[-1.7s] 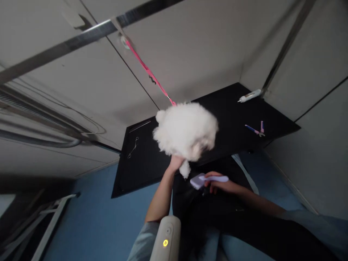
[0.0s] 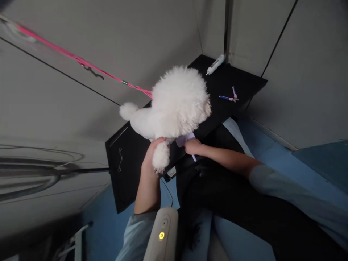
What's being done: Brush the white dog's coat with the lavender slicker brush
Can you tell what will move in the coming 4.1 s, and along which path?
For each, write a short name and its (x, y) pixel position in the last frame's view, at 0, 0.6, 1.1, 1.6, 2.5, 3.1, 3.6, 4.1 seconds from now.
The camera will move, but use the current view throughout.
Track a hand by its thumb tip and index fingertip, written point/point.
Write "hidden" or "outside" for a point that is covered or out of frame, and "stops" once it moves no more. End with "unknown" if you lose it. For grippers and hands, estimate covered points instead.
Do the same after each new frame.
lavender slicker brush: (188, 141) (187, 153) (180, 144) (174, 134) (175, 135) (177, 136) (187, 141) (202, 146)
fluffy white dog: (170, 112) (172, 116) (170, 109) (172, 104) (173, 109) (176, 111) (172, 111) (159, 110)
left hand: (165, 138)/(164, 142) (164, 142)/(166, 142) (161, 138)/(159, 128) (156, 133)/(153, 130) (151, 144)/(151, 139) (167, 152)/(163, 140) (184, 127)/(189, 125) (189, 125)/(191, 122)
right hand: (190, 151)/(188, 150) (185, 155)/(186, 155) (182, 156)/(175, 155) (178, 150)/(172, 141) (185, 147)/(184, 148) (180, 150)/(181, 151) (184, 147)/(185, 150) (200, 151)/(200, 155)

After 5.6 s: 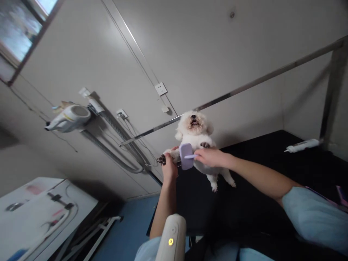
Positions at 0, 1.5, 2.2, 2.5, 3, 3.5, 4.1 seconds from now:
lavender slicker brush: (188, 157) (202, 155) (199, 168) (202, 173) (198, 180) (201, 178) (201, 177)
fluffy white dog: (198, 145) (207, 141) (212, 142) (214, 144) (209, 145) (207, 145) (204, 145)
left hand: (166, 152)/(176, 150) (177, 167)/(184, 163) (183, 174)/(189, 166) (185, 178)/(191, 168) (186, 181)/(191, 170) unknown
right hand: (198, 161)/(200, 163) (205, 156)/(209, 157) (208, 159)/(211, 160) (211, 166)/(214, 166) (208, 167)/(211, 167) (210, 165)/(213, 166) (209, 169)/(212, 170)

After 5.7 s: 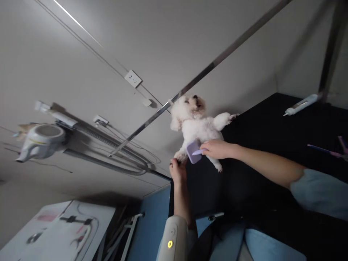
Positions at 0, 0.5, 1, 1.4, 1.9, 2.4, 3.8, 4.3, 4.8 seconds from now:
lavender slicker brush: (195, 152) (191, 164) (194, 167) (195, 149) (185, 169) (186, 179) (194, 174) (190, 187) (190, 182)
fluffy white dog: hidden (197, 130) (195, 133) (187, 133) (184, 137) (185, 136) (188, 140) stops
right hand: (201, 157)/(202, 159) (203, 162)/(205, 164) (203, 163)/(207, 165) (201, 155)/(205, 158) (194, 165)/(199, 167) (194, 164)/(198, 165) (201, 172)/(204, 173) (197, 171)/(201, 173) (196, 168)/(200, 169)

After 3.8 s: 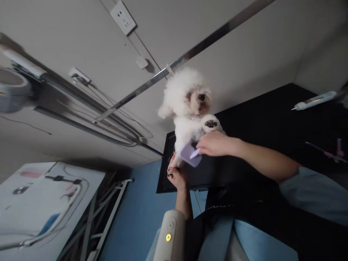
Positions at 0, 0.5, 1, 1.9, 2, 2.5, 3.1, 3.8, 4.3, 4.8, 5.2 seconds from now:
lavender slicker brush: (192, 154) (186, 166) (186, 161) (186, 159) (189, 143) (188, 152) (196, 144) (228, 184) (231, 175) (236, 199) (247, 200)
fluffy white dog: (190, 117) (187, 118) (187, 119) (187, 121) (186, 118) (186, 120) (186, 121) (228, 141) (235, 142) (235, 139) (235, 135)
right hand: (200, 153)/(203, 154) (196, 152)/(199, 155) (196, 149)/(199, 150) (194, 154)/(197, 154) (194, 149)/(197, 149) (194, 150)/(198, 151) (200, 147)/(202, 150) (225, 175)/(227, 183) (231, 182)/(234, 189) (240, 205)/(241, 204) (252, 212)/(245, 201)

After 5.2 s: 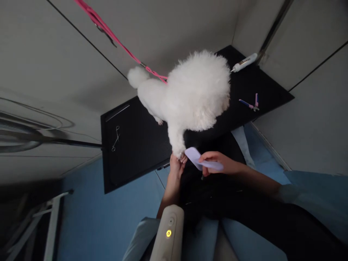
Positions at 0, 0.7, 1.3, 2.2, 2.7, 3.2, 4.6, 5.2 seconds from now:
lavender slicker brush: (200, 161) (190, 139) (195, 133) (196, 142) (201, 142) (203, 138) (199, 134) (208, 118)
left hand: (179, 146)/(177, 156) (177, 149)/(175, 161) (175, 148)/(179, 158) (179, 147)/(182, 158) (181, 150)/(185, 159) (187, 151)/(187, 158) (193, 159)/(190, 160) (183, 161)/(183, 169)
right hand: (204, 170)/(199, 162) (191, 138)/(193, 139) (193, 138)/(195, 138) (198, 141)/(198, 141) (201, 140)/(202, 140) (202, 137)/(202, 138) (199, 137)/(198, 135) (213, 122)/(211, 122)

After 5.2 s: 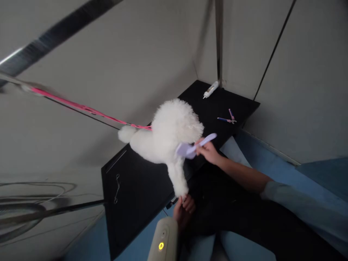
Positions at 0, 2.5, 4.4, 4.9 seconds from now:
lavender slicker brush: (192, 148) (204, 99) (192, 143) (196, 121)
fluffy white dog: (166, 138) (161, 143) (159, 151) (160, 150)
left hand: (182, 195)/(185, 203) (186, 142)/(191, 142) (178, 161)/(176, 161) (182, 162)/(180, 162)
right hand: (196, 150)/(196, 150) (199, 109)/(199, 103) (189, 133)/(189, 130) (189, 127)/(190, 123)

